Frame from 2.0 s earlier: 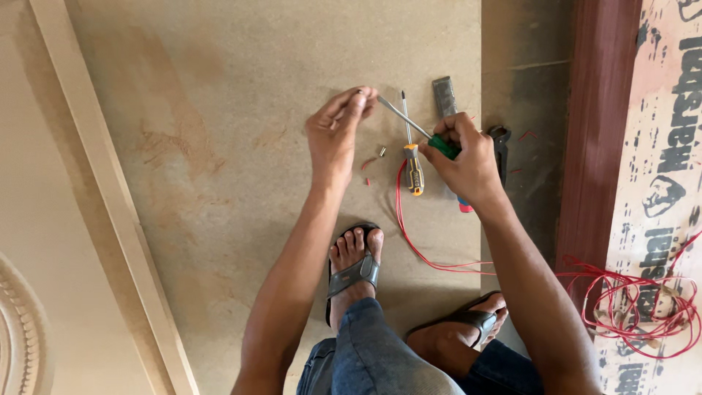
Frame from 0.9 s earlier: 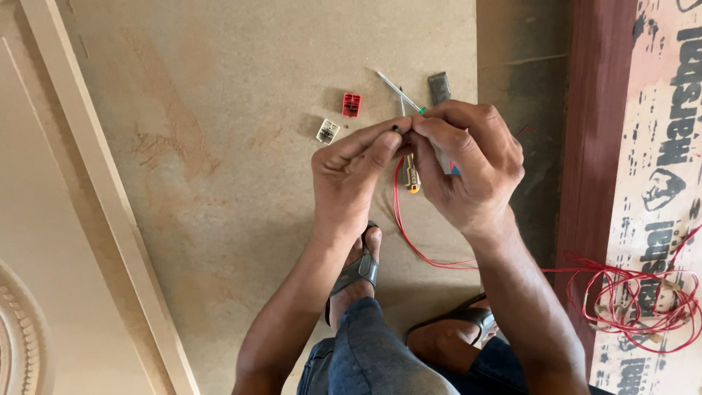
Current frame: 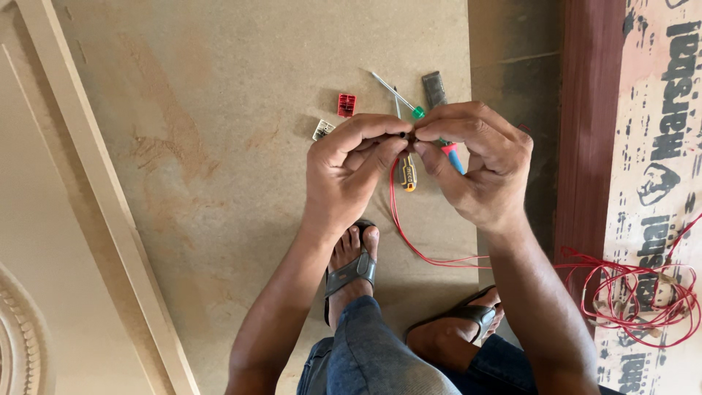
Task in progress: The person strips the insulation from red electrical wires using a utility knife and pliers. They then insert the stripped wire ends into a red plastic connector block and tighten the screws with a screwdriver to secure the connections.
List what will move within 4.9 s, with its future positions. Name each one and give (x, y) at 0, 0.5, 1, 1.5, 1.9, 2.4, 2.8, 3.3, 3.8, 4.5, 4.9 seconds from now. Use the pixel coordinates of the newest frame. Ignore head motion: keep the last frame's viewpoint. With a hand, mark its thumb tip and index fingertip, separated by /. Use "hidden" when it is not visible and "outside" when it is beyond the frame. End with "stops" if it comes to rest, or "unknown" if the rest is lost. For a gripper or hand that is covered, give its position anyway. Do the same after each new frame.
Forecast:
left hand: (399, 144)/(403, 126) (403, 144)/(405, 129) (406, 143)/(405, 129) (405, 141)/(406, 128) (411, 141)/(411, 128) (410, 137)/(410, 124) (405, 134)/(404, 121) (404, 130)/(404, 118) (404, 131)/(404, 120) (400, 137)/(403, 126) (398, 139)/(402, 125)
right hand: (418, 145)/(424, 130) (419, 150)/(424, 133) (417, 145)/(423, 131) (416, 143)/(425, 131) (418, 135)/(427, 131) (429, 122)/(420, 144) (422, 133)/(428, 124) (423, 130)/(429, 121) (418, 123)/(421, 122) (422, 137)/(423, 140) (420, 135)/(419, 124)

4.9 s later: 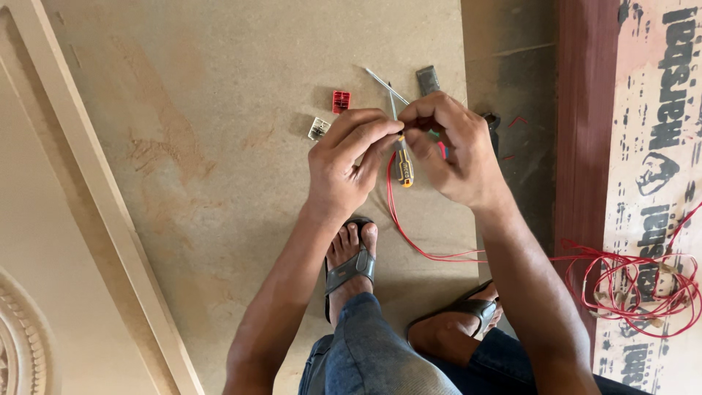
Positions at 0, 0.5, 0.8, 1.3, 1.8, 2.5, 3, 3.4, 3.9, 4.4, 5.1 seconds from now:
small metal plug pin: (399, 132) (402, 131) (401, 130) (397, 130) (396, 130) (382, 134) (375, 136) (384, 124) (391, 125) stops
left hand: (392, 134)/(396, 121) (397, 135)/(398, 119) (394, 133)/(396, 119) (391, 131)/(392, 118) (392, 131)/(391, 119) (356, 129)/(352, 122) (369, 136)/(368, 129) (376, 132)/(377, 125) (385, 129)/(385, 114) (390, 132)/(390, 118) (383, 129)/(383, 117)
right hand: (415, 130)/(413, 119) (408, 127)/(416, 123) (408, 125)/(415, 123) (403, 125)/(407, 123) (403, 126)/(409, 122) (388, 137)/(379, 127) (389, 142)/(383, 136) (392, 130)/(392, 112) (401, 124)/(394, 128) (400, 126)/(397, 126) (396, 124)/(392, 123)

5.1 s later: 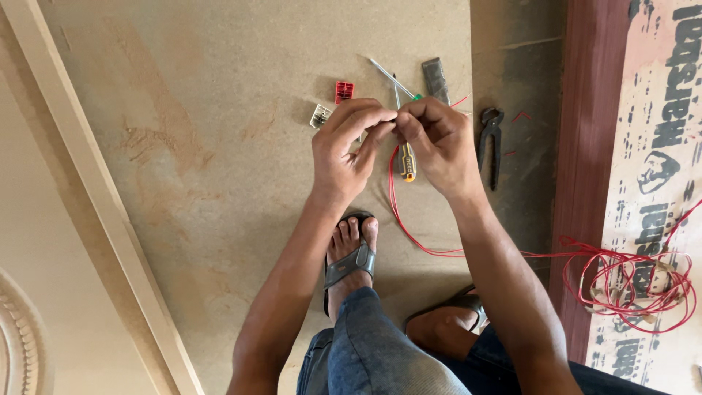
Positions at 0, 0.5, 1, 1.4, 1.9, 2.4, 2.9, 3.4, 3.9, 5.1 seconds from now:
green-handled screwdriver: (415, 97) (415, 97) (415, 97) (415, 97) (394, 102) (374, 70) stops
yellow and grey screwdriver: (406, 154) (406, 154) (406, 154) (406, 154) (398, 127) (365, 87) stops
red electrical wire: (417, 244) (417, 244) (417, 244) (417, 244) (417, 244) (406, 228) (407, 226) (436, 210) stops
small metal plug pin: (395, 120) (375, 131) (363, 119) (345, 106) (337, 108) (359, 116) (380, 124) (392, 95) hidden hidden
left hand: (389, 122)/(389, 110) (371, 136)/(370, 128) (363, 123)/(360, 117) (345, 107)/(346, 105) (335, 112)/(337, 108) (355, 126)/(356, 124) (382, 124)/(382, 117) (395, 102)/(400, 91) (411, 102)/(408, 93) (425, 131)/(425, 121)
right hand: (401, 117)/(397, 116) (385, 135)/(382, 132) (476, 107)/(469, 103) (413, 128)/(428, 97) (390, 137)/(408, 104) (421, 103)/(426, 84) (413, 117)/(427, 98) (434, 110)/(423, 100) (407, 127)/(406, 115) (449, 122)/(450, 109)

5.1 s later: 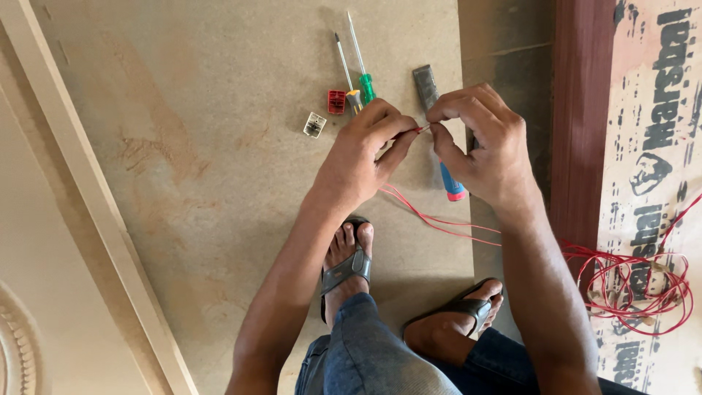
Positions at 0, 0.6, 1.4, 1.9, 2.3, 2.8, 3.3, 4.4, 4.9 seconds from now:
left hand: (416, 137)/(414, 126) (418, 138)/(417, 127) (414, 133)/(423, 121) (418, 140)/(431, 126) (427, 138)/(431, 126) (422, 136)/(425, 125) (416, 130)/(416, 122) (413, 120)/(415, 117) (411, 115)/(411, 113)
right hand: (438, 128)/(439, 115) (440, 127)/(444, 119) (449, 122)/(438, 118) (450, 136)/(445, 129) (449, 132)/(445, 128) (440, 132)/(437, 125) (436, 128)/(432, 110) (427, 114)/(426, 111) (430, 124)/(430, 114)

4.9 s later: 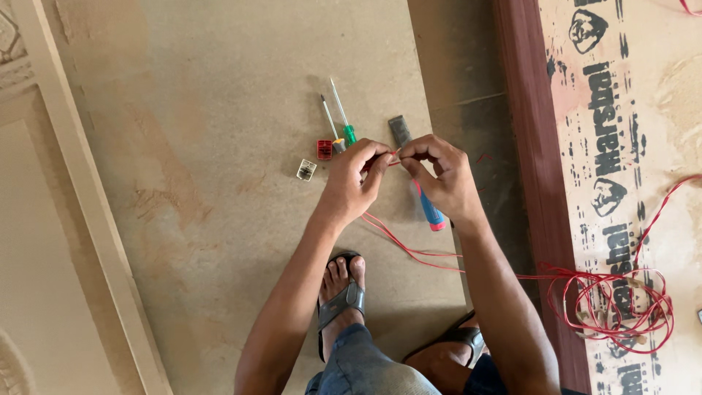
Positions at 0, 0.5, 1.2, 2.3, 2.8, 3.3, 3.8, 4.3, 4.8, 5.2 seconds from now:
small metal plug pin: hidden hidden hidden hidden hidden hidden hidden hidden (353, 134) (367, 145)
left hand: (388, 155)/(388, 154) (394, 164)/(388, 155) (394, 161)/(388, 154) (396, 165)/(393, 155) (400, 164)/(396, 155) (400, 159)/(395, 152) (393, 149)/(391, 142) (363, 140)/(368, 122) (349, 138)/(359, 120) (357, 143)/(371, 138)
right hand: (406, 163)/(405, 154) (409, 159)/(410, 152) (412, 157)/(412, 149) (418, 163)/(407, 159) (415, 163)/(411, 158) (409, 157)/(409, 152) (402, 154)/(385, 150) (390, 157)/(385, 153) (405, 161)/(395, 155) (407, 158)/(402, 157)

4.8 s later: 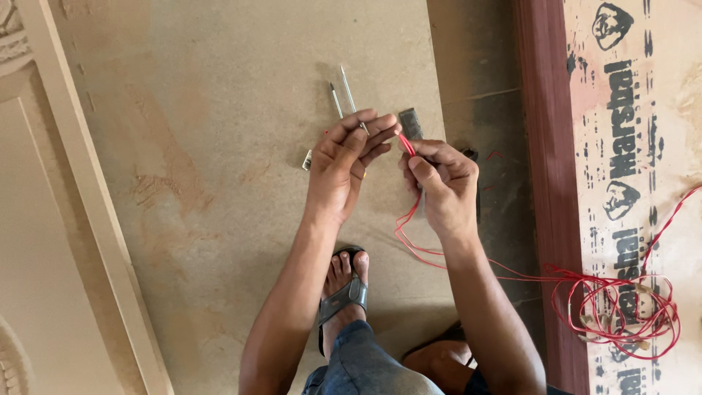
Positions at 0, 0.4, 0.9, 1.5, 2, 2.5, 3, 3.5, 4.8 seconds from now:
small metal plug pin: (363, 126) (378, 139) (380, 137) (380, 133) (381, 136) (386, 140) (391, 145) (394, 139) (389, 136)
left hand: (359, 131)/(370, 112) (367, 136)/(382, 131) (371, 137)/(382, 132) (371, 135)/(382, 128) (369, 132)/(381, 128) (372, 135)/(388, 133) (380, 140)/(390, 135) (393, 150)/(399, 132) (393, 145)/(401, 144)
right hand: (416, 157)/(406, 150) (418, 153)/(413, 153) (418, 157)/(414, 157) (421, 152)/(416, 158) (408, 154)/(410, 155) (409, 159)/(414, 162) (411, 159)/(419, 167) (414, 158)/(422, 164) (419, 159)/(417, 154)

